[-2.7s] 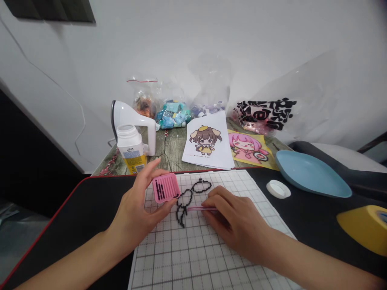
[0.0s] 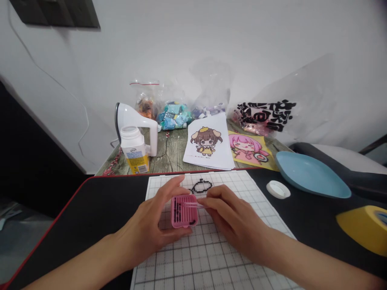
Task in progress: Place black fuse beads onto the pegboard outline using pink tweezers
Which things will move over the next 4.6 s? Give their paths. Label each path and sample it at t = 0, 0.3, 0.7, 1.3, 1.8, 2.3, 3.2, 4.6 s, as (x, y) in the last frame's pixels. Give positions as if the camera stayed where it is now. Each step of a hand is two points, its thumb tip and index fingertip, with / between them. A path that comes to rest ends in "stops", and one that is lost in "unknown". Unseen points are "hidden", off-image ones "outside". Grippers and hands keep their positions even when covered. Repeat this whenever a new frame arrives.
pink bead sorting tray: (184, 211) (177, 199) (169, 188) (163, 182) (166, 185) (170, 188) (170, 189) (177, 201)
pink tweezers: (200, 204) (208, 200) (210, 204) (211, 205) (210, 205) (210, 207) (208, 211) (205, 208)
left hand: (189, 227)/(184, 177) (183, 212)/(172, 168) (175, 198)/(162, 162) (170, 191)/(158, 159) (171, 193)/(159, 159) (175, 197)/(163, 162) (175, 198)/(163, 162) (182, 214)/(172, 169)
right hand: (214, 210)/(198, 203) (217, 204)/(205, 198) (214, 206)/(211, 206) (210, 204)/(212, 206) (209, 203)/(210, 205) (208, 206)/(209, 207) (207, 211)/(209, 212) (210, 209)/(205, 206)

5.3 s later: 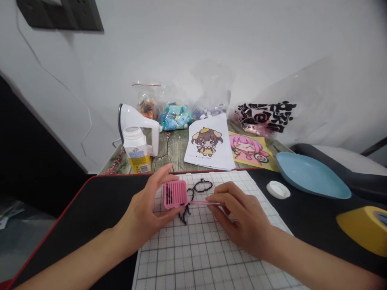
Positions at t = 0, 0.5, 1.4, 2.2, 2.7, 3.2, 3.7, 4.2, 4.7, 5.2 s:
pink bead sorting tray: (175, 194) (169, 186) (177, 197) (184, 207) (185, 209) (174, 192) stops
pink tweezers: (207, 204) (209, 210) (206, 204) (202, 203) (200, 203) (207, 199) (210, 205) (211, 210) (210, 214) (209, 213)
left hand: (180, 204)/(171, 165) (173, 195)/(162, 160) (181, 209)/(172, 167) (189, 222)/(179, 173) (189, 224)/(183, 175) (180, 203)/(168, 163) (177, 199)/(167, 161) stops
right hand: (214, 205)/(208, 202) (208, 211)/(209, 211) (214, 207)/(206, 203) (215, 209)/(200, 199) (215, 209)/(197, 202) (216, 203)/(207, 197) (214, 206)/(211, 204) (209, 211)/(213, 211) (208, 215)/(210, 213) (206, 213)/(208, 212)

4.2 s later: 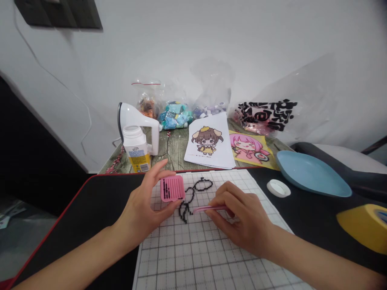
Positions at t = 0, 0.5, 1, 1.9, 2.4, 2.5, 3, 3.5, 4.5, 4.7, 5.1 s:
pink bead sorting tray: (172, 188) (172, 189) (173, 189) (177, 195) (185, 208) (185, 208) (182, 203) (170, 185) (179, 198) (184, 205) (185, 207)
pink tweezers: (212, 209) (210, 213) (209, 211) (208, 203) (201, 205) (201, 204) (205, 200) (209, 212) (208, 203) (202, 205) (201, 207)
left hand: (177, 198)/(166, 161) (178, 199)/(166, 161) (178, 199)/(167, 161) (182, 206)/(172, 164) (189, 223)/(182, 174) (189, 222)/(182, 173) (186, 216)/(179, 169) (176, 196)/(162, 159) (184, 210)/(175, 166) (188, 221)/(180, 172) (188, 221)/(182, 173)
right hand: (209, 209)/(213, 210) (208, 213)/(211, 212) (206, 212)/(208, 210) (213, 206)/(209, 201) (213, 207)/(200, 202) (213, 207)/(200, 202) (217, 205)/(205, 199) (207, 212)/(210, 212) (214, 207)/(206, 201) (212, 209)/(201, 203) (212, 210)/(198, 204)

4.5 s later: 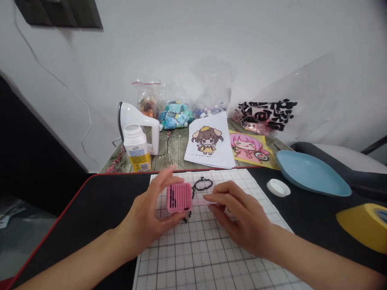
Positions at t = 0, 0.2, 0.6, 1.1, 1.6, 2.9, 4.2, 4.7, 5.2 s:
pink bead sorting tray: (179, 197) (185, 204) (185, 207) (169, 184) (171, 185) (175, 191) stops
pink tweezers: (208, 202) (202, 205) (202, 206) (210, 207) (210, 212) stops
left hand: (184, 209)/(175, 165) (189, 220)/(180, 172) (189, 221)/(183, 172) (175, 192)/(163, 158) (176, 194)/(165, 159) (181, 201)/(169, 161) stops
right hand: (214, 206)/(206, 200) (212, 208)/(201, 202) (212, 209)/(199, 204) (211, 208)/(211, 206) (206, 211)/(214, 212) stops

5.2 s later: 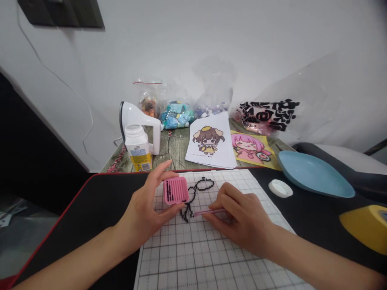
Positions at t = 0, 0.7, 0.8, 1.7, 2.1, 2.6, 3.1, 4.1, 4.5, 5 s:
pink bead sorting tray: (176, 191) (175, 190) (175, 190) (176, 190) (176, 191) (175, 191) (176, 191) (185, 205) (185, 205) (173, 187)
pink tweezers: (211, 212) (212, 210) (212, 210) (214, 210) (211, 214) (212, 212) (211, 212) (202, 205) (202, 206) (212, 204)
left hand: (181, 200)/(170, 161) (181, 200)/(170, 161) (181, 200)/(170, 161) (182, 201)/(171, 161) (180, 201)/(171, 162) (181, 201)/(171, 162) (181, 201)/(171, 162) (190, 221)/(182, 170) (191, 222)/(182, 170) (179, 197)/(166, 160)
right hand: (206, 210)/(214, 211) (207, 208)/(214, 211) (208, 208)/(215, 210) (209, 207)/(216, 209) (205, 214)/(215, 215) (206, 211)/(214, 212) (206, 212)/(212, 210) (213, 210)/(200, 204) (212, 210)/(200, 204) (213, 205)/(214, 204)

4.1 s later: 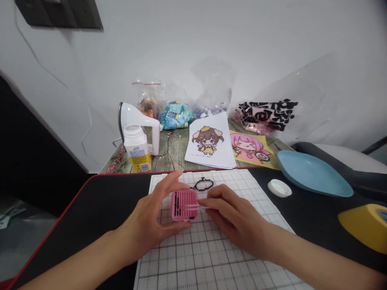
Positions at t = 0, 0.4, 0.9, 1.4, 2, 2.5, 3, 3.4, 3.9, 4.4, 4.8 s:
pink bead sorting tray: (184, 205) (184, 205) (172, 188) stops
pink tweezers: (201, 205) (201, 206) (211, 204) (212, 210) stops
left hand: (190, 222)/(181, 171) (190, 222)/(181, 171) (179, 198)/(165, 160) stops
right hand: (212, 210)/(200, 204) (211, 211)/(199, 205) (212, 205)/(214, 205) (206, 210)/(215, 210) (206, 212)/(213, 211) (206, 208)/(215, 210) (205, 209)/(215, 212) (205, 209)/(214, 212) stops

